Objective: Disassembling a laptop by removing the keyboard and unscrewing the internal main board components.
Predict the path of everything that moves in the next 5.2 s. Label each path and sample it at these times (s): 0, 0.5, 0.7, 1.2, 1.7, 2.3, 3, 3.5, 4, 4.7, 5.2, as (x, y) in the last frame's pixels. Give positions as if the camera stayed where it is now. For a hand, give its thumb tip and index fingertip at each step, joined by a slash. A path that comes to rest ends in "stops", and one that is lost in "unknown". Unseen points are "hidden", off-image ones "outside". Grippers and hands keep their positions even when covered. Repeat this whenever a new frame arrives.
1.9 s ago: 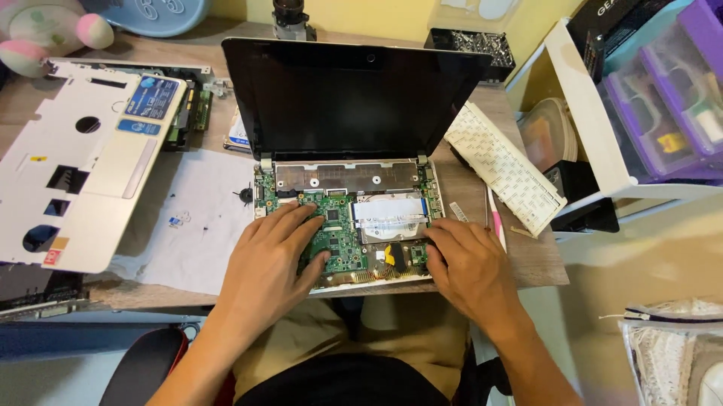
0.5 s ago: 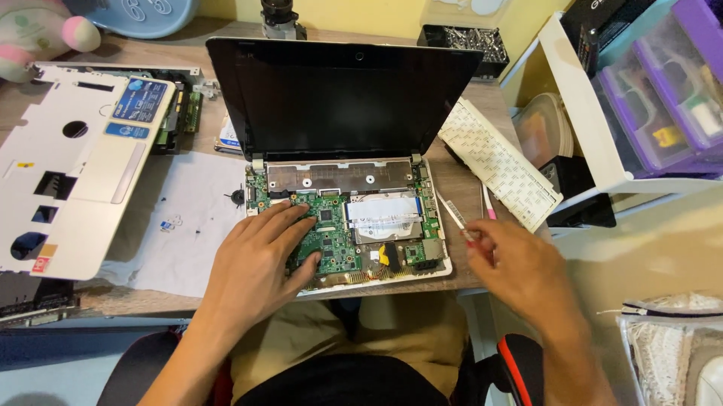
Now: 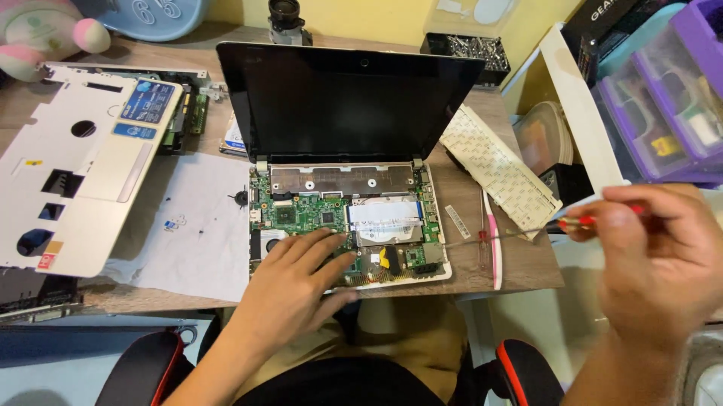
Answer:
long red-handled screwdriver: (554, 226) (513, 221) (510, 218) (505, 219) (501, 220) (493, 212) (482, 197) (468, 202) (481, 194) stops
left hand: (352, 292)/(352, 256) (341, 290)/(343, 256) (352, 287)/(354, 247) (413, 283)/(402, 237) stops
right hand: (608, 200)/(610, 198) (543, 198)/(555, 192) (538, 195)/(550, 189) (531, 200)/(544, 189) (525, 201)/(539, 190) (507, 197)/(522, 177) (475, 172)/(524, 154) (478, 191)/(485, 168) (495, 177)/(505, 150) (489, 170)/(502, 151) (500, 175)/(512, 151)

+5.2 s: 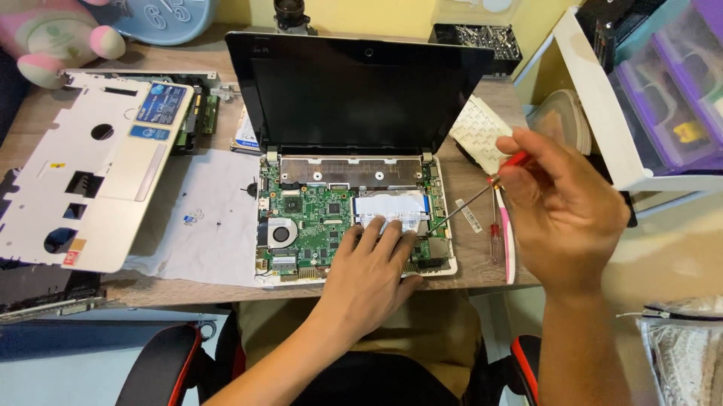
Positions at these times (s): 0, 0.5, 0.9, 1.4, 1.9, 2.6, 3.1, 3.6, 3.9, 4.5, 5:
long red-handled screwdriver: (487, 186) (489, 192) (505, 201) (551, 200) (506, 236) (498, 229) (486, 222) (461, 218) (437, 201) (310, 208) (301, 209)
tiny screw: hidden hidden hidden hidden hidden (350, 235) (344, 232) (327, 221) (308, 219) (244, 253) (241, 252)
left hand: (423, 279)/(408, 235) (298, 220)/(301, 198) (211, 225)/(216, 231) (195, 226)/(198, 231) (325, 236)/(329, 232) (341, 241)/(346, 226) (337, 236)/(337, 222) (323, 230)/(321, 214) (298, 225)/(311, 212) (248, 216)/(261, 215) (249, 219)/(264, 215)
right hand: (505, 168)/(516, 143) (497, 188)/(536, 142) (514, 193)/(573, 144) (569, 193)/(633, 154) (539, 235)/(619, 206) (529, 229)/(608, 207) (512, 221)/(585, 206) (479, 222)/(543, 204) (460, 200)/(521, 174) (316, 213)/(337, 153) (303, 214)/(319, 153)

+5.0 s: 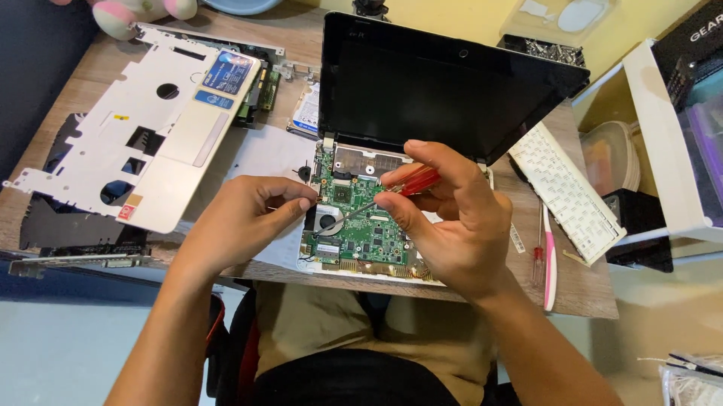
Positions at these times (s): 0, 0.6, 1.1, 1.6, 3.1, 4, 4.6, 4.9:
long red-handled screwdriver: (382, 202) (377, 200) (368, 205) (371, 203) (328, 189) (329, 183) (333, 187) (328, 194)
left hand: (307, 202)/(319, 200) (306, 203)/(319, 200) (300, 236)/(314, 228) (299, 236)/(310, 230) (328, 204)/(329, 205) (327, 208)/(336, 204) (331, 213)/(324, 206) (329, 216)/(324, 213)
right hand: (380, 207)/(415, 148) (372, 210)/(401, 151) (366, 215)/(388, 161) (364, 217)/(386, 161) (324, 190)/(312, 133) (343, 170)/(319, 132) (318, 183)/(328, 143) (324, 186)/(322, 154)

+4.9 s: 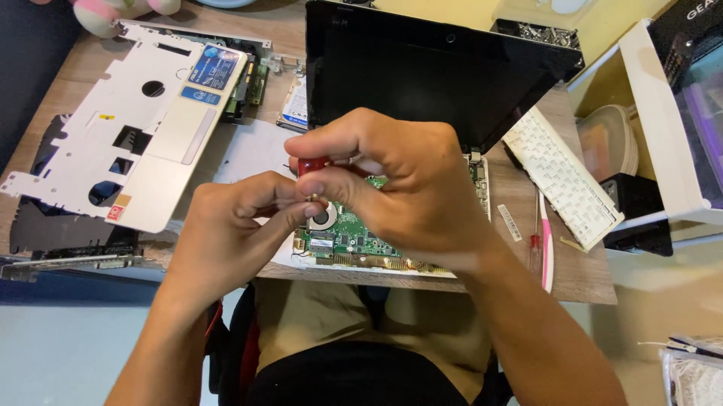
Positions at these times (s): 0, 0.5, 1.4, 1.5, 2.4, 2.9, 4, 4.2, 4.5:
long red-handled screwdriver: (311, 189) (302, 185) (294, 183) (296, 184) (456, 216) (535, 228) (573, 235) (565, 236) (565, 240)
left hand: (315, 212)/(309, 209) (308, 213)/(310, 198) (208, 157)/(212, 149) (217, 163)/(220, 159) (226, 169)/(221, 171) (244, 161)/(247, 159) (381, 247)/(381, 235) stops
right hand: (301, 182)/(298, 148) (292, 193)/(264, 154) (293, 178)/(268, 147) (291, 177)/(273, 151) (479, 216)/(478, 182) (607, 230)/(623, 202) (680, 242)/(717, 209) (674, 242)/(710, 212) (671, 253)/(706, 226)

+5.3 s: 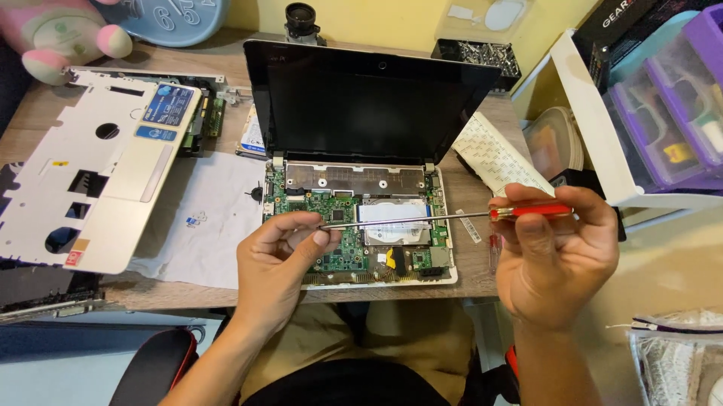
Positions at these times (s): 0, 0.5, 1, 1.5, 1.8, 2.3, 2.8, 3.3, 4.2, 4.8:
long red-handled screwdriver: (469, 215) (568, 217) (547, 211) (531, 208) (526, 209) (518, 208) (516, 206) (512, 202) (515, 202) (507, 200)
tiny screw: (323, 228) (431, 245) (449, 239) (446, 236) (444, 237) (448, 235) (450, 236) (447, 236) hidden hidden
left hand: (324, 237)/(321, 220) (320, 233)/(325, 218) (322, 236)/(330, 225) (319, 234)/(329, 223) (320, 234)/(328, 224) (321, 232)/(329, 223) (317, 230)/(328, 223) (314, 227)/(324, 221) (286, 215)/(293, 208) (283, 212)/(290, 206)
right hand: (531, 216)/(562, 195) (634, 199)/(674, 170) (582, 189)/(614, 164) (559, 188)/(589, 165) (547, 194)/(578, 168) (538, 203)/(567, 174) (551, 198)/(566, 165) (542, 189)/(575, 162) (528, 188)/(560, 166) (529, 192)/(550, 161)

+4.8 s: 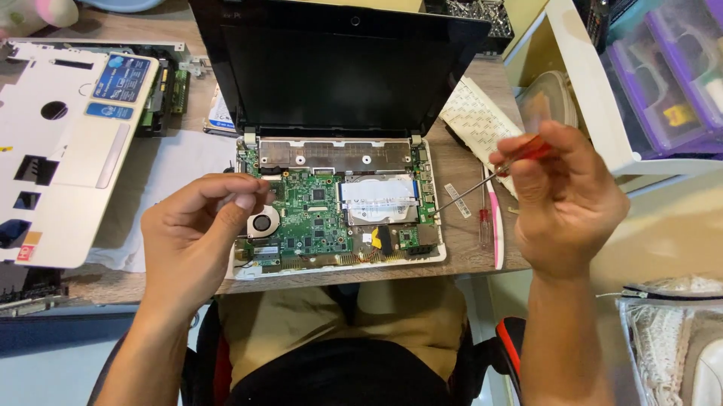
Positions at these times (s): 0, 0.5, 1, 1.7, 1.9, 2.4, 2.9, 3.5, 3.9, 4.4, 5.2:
left hand: (251, 196)/(259, 189) (247, 195)/(253, 187) (246, 193)/(251, 186) (243, 194)/(250, 186) (244, 193)/(250, 186) (233, 188)/(239, 182) (232, 189)/(238, 181) (234, 191)/(240, 183) (232, 190)/(238, 183) (233, 189)/(238, 181) (292, 235)/(309, 212)
right hand: (520, 164)/(543, 129) (517, 157)/(574, 137) (520, 156)/(568, 136) (524, 158)/(560, 133) (508, 166)/(540, 142) (518, 159)/(513, 144) (527, 157)/(549, 113) (511, 166)/(550, 135) (513, 166)/(561, 130) (516, 163)/(557, 114) (512, 175)/(545, 131)

